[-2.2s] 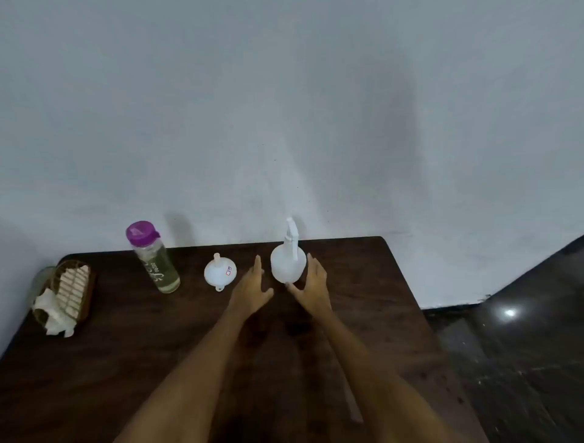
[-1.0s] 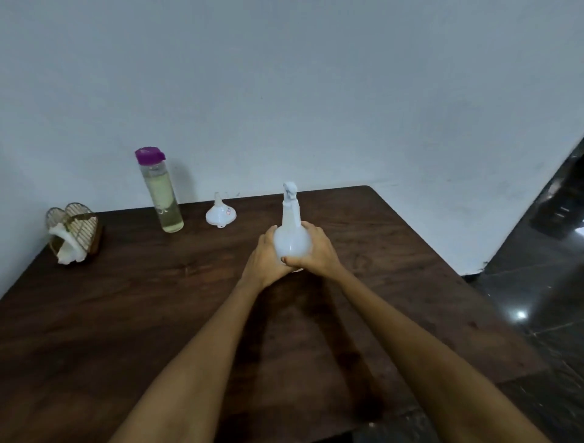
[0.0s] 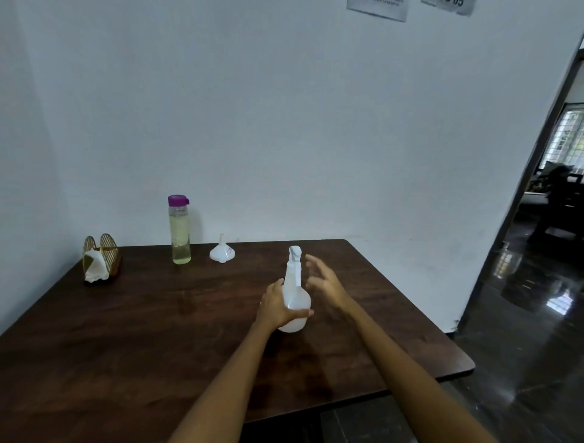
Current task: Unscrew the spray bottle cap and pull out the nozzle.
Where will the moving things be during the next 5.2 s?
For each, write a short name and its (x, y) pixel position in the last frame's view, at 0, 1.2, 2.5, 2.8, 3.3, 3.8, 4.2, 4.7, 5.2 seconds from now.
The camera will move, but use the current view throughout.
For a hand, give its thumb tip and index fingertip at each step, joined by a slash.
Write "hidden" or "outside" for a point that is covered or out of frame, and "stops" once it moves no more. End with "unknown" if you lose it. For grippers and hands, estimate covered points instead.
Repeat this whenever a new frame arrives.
white spray nozzle with tube: (295, 255) (295, 250) (299, 249) (300, 248) (294, 246) (296, 234) (327, 179) (313, 159) (323, 170)
left hand: (314, 313)/(287, 285) (310, 303)/(288, 283) (309, 306)/(288, 287) (308, 304)/(289, 286) (304, 301)/(289, 287) (310, 306)/(290, 285) stops
right hand: (300, 280)/(303, 259) (295, 269)/(289, 275) (283, 264)/(300, 266) (304, 262)/(299, 264) (292, 258)/(292, 258) (289, 246)/(294, 252) (318, 182)/(319, 192) (311, 173)/(309, 176) (322, 188)/(319, 183)

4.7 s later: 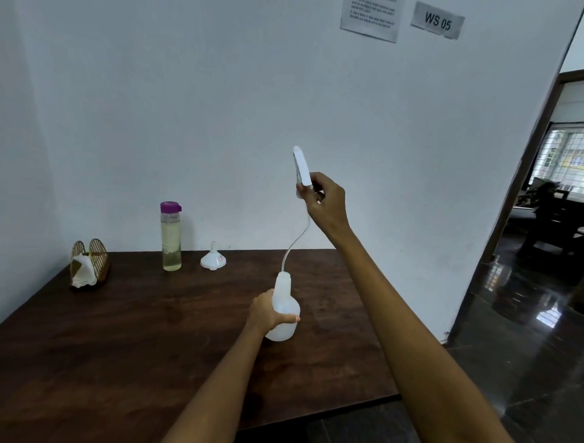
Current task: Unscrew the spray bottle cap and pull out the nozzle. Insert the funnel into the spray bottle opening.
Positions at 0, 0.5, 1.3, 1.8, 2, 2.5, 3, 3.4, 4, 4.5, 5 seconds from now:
white spray nozzle with tube: (303, 171) (312, 182) (306, 194) (303, 200) (327, 178) (337, 243) (341, 303) (331, 297) stops
left hand: (299, 315)/(279, 293) (298, 314)/(278, 293) (299, 315)/(278, 294) (298, 315)/(279, 294) (298, 314)/(278, 294) (298, 315)/(278, 294) (298, 314)/(277, 292) (298, 314)/(279, 294) (299, 315)/(278, 294) (268, 318)/(241, 291) (164, 302)/(154, 297)
right hand: (301, 184)/(299, 187) (311, 199)/(308, 194) (310, 214)/(307, 203) (308, 216)/(305, 209) (328, 197)/(325, 190) (342, 256)/(345, 246) (338, 306)/(343, 301) (324, 301)/(333, 288) (328, 277)/(333, 272) (291, 235)/(293, 224) (200, 271)/(210, 260)

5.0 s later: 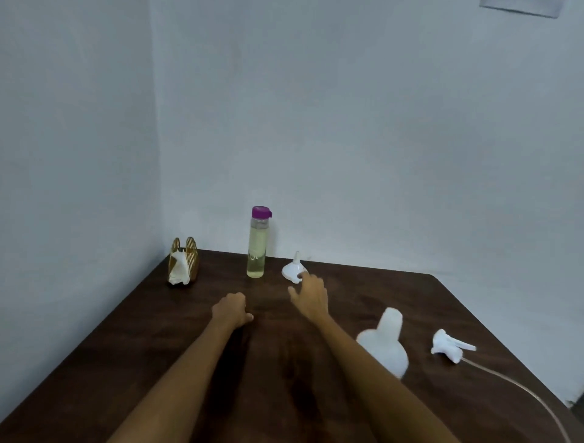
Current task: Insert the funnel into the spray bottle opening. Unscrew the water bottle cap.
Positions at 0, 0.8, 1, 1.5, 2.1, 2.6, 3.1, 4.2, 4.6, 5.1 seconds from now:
white plastic funnel: (295, 269) (287, 262) (279, 277) (282, 302) (307, 328) (400, 279) (396, 282) (397, 293) stops
left hand: (252, 315)/(242, 307) (241, 286)/(232, 280) (239, 290)/(227, 283) (263, 311)/(262, 307) (301, 297)/(298, 296) (385, 291)/(369, 304) (375, 276)/(377, 282) (172, 334)/(156, 330) (160, 321)/(150, 305) (160, 303)/(158, 294)
right hand: (291, 288)/(301, 276) (275, 267)/(306, 256) (265, 278)/(299, 273) (294, 285)/(273, 315) (332, 308)/(341, 315) (432, 291)/(430, 276) (421, 292)/(420, 284) (228, 296)/(273, 242) (241, 261)/(274, 246) (240, 240)/(254, 235)

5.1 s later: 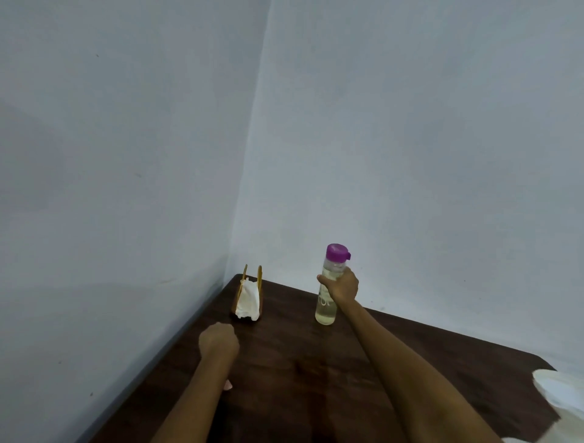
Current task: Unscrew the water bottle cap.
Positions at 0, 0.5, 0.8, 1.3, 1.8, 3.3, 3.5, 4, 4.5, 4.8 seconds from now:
clear water bottle: (329, 292) (347, 362) (383, 422) (390, 424) (397, 429) (387, 421) (385, 421) (388, 422) stops
purple bottle cap: (338, 252) (360, 296) (408, 344) (416, 348) (445, 362) (451, 370) (455, 371) (437, 358) (446, 366) (451, 365)
left hand: (229, 341)/(226, 329) (227, 384)/(223, 324) (316, 433)/(275, 350) (429, 438)/(377, 403) (439, 419)/(391, 396) (425, 425)/(378, 401) (424, 428)/(377, 405) (424, 428)/(379, 414) (426, 430)/(383, 414) (430, 433)/(383, 411)
right hand: (319, 278)/(333, 275) (328, 339)/(345, 328) (363, 394)/(381, 374) (438, 353)/(457, 319) (402, 331)/(427, 352) (430, 355)/(402, 330) (417, 362)/(454, 362) (419, 367)/(410, 336) (409, 355)/(424, 331) (463, 371)/(418, 334)

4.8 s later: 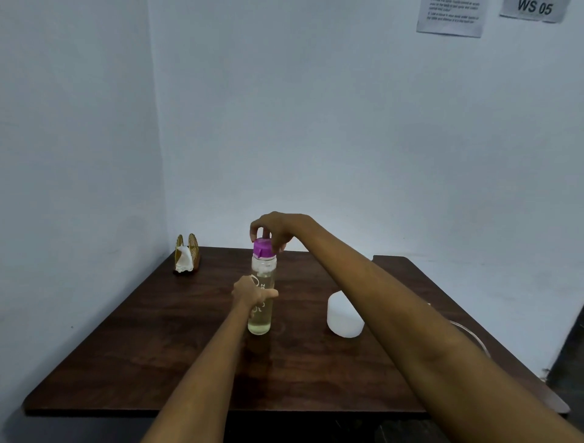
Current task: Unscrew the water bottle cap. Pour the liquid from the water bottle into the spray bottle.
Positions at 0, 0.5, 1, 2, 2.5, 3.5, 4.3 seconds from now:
clear water bottle: (262, 295) (265, 297) (265, 291) (279, 303) (331, 326) (403, 259) (407, 254)
purple bottle cap: (265, 248) (269, 250) (349, 210) (427, 343) stops
left hand: (278, 292)/(259, 292) (281, 294)/(263, 294) (282, 296)/(263, 293) (300, 304)/(277, 309) (302, 344)/(312, 336) (340, 253)/(342, 261) (336, 256)/(339, 260)
right hand: (277, 252)/(259, 240) (268, 255)/(270, 247) (337, 223)/(352, 197) (339, 294)/(341, 297) (316, 309)/(324, 304) (385, 262)/(393, 255) (386, 263)/(392, 250)

